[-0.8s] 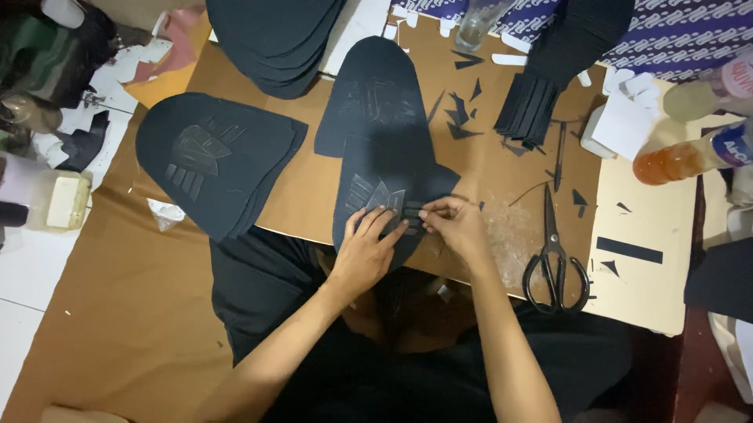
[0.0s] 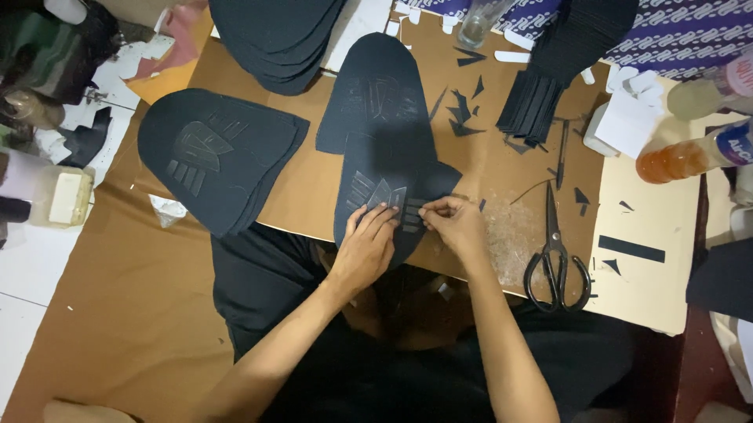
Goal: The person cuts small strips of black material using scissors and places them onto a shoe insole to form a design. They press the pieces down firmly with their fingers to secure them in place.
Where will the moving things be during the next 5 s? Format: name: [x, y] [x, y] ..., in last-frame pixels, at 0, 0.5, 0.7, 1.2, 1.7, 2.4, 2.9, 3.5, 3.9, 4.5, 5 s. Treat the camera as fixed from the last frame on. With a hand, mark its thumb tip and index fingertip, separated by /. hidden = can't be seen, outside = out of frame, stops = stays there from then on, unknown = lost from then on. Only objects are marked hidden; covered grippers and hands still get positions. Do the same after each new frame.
left hand: [393, 237]/[401, 222] [394, 239]/[411, 211] [396, 240]/[411, 211] [395, 242]/[412, 212] [395, 242]/[410, 211] [398, 250]/[416, 222] [419, 258]/[423, 230] [416, 236]/[419, 199] [419, 242]/[417, 203] [358, 205]/[330, 184] [380, 187]/[370, 184]
right hand: [424, 215]/[423, 207] [424, 214]/[422, 207] [425, 212]/[425, 206] [428, 209]/[436, 213] [425, 213]/[437, 219] [417, 209]/[433, 217] [414, 207]/[428, 216] [428, 193]/[442, 201] [420, 227]/[420, 202] [405, 250]/[418, 212] [446, 232]/[481, 216]

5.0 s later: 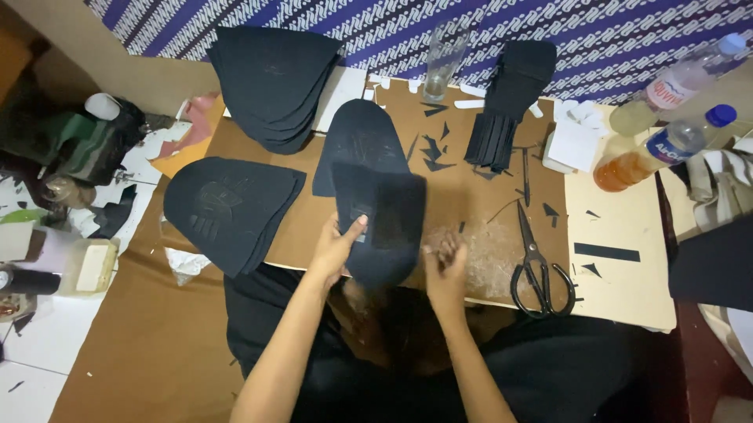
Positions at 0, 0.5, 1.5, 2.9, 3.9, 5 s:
black fabric shoe panel with leaf logo: [381, 220] [430, 243] [436, 245] [436, 245] [423, 246] [368, 262]
left hand: [366, 214]/[359, 214] [377, 224]/[376, 207] [468, 185]/[438, 140] [444, 235]/[429, 198] [395, 235]/[388, 240] [250, 284]/[324, 251]
right hand: [425, 245]/[455, 230] [469, 238]/[497, 231] [479, 215]/[489, 196] [489, 183]/[519, 134] [434, 256]/[473, 226] [398, 287]/[411, 271]

